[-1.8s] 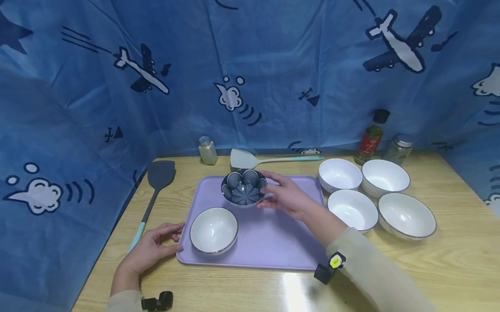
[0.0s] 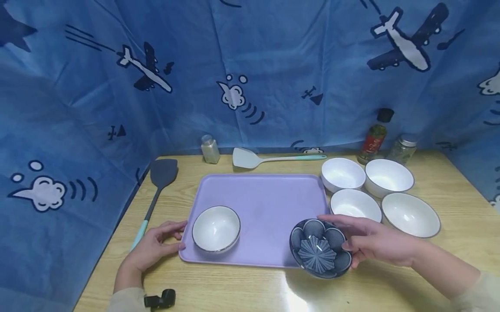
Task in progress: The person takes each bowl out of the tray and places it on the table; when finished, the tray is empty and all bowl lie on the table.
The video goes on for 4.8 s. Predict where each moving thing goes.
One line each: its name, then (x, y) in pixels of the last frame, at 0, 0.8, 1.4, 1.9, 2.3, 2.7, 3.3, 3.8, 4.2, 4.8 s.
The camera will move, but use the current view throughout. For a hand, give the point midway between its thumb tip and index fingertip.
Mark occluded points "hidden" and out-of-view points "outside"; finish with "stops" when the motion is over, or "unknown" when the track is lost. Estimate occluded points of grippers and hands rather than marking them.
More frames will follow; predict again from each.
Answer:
dark blue flower-patterned bowl: (321, 249) (359, 260) (368, 262) (369, 261) (367, 258) stops
right hand: (328, 226) (362, 237) (370, 238) (371, 238) (369, 237) (370, 235) (379, 223) (364, 214) (345, 209) (305, 199)

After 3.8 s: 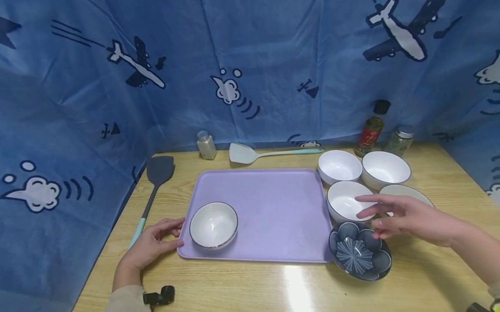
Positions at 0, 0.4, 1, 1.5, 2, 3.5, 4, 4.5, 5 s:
white bowl with dark rim: (214, 225) (214, 225) (214, 225) (214, 225) (214, 225) (216, 223) (225, 219) (243, 221) (273, 228)
right hand: (361, 208) (342, 203) (301, 193) (269, 192) (246, 195) (230, 208) (239, 203) (257, 205) (283, 209)

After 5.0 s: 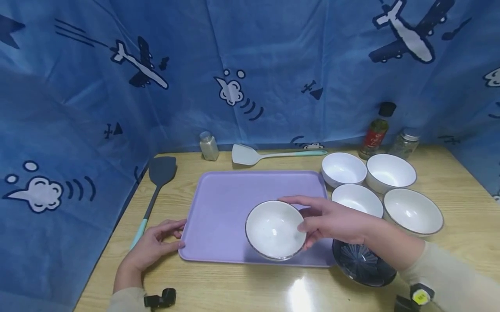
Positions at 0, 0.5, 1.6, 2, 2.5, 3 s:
white bowl with dark rim: (276, 231) (318, 240) (419, 249) (434, 255) (435, 259) (433, 267)
right hand: (287, 211) (325, 217) (412, 219) (424, 229) (427, 232) (427, 241)

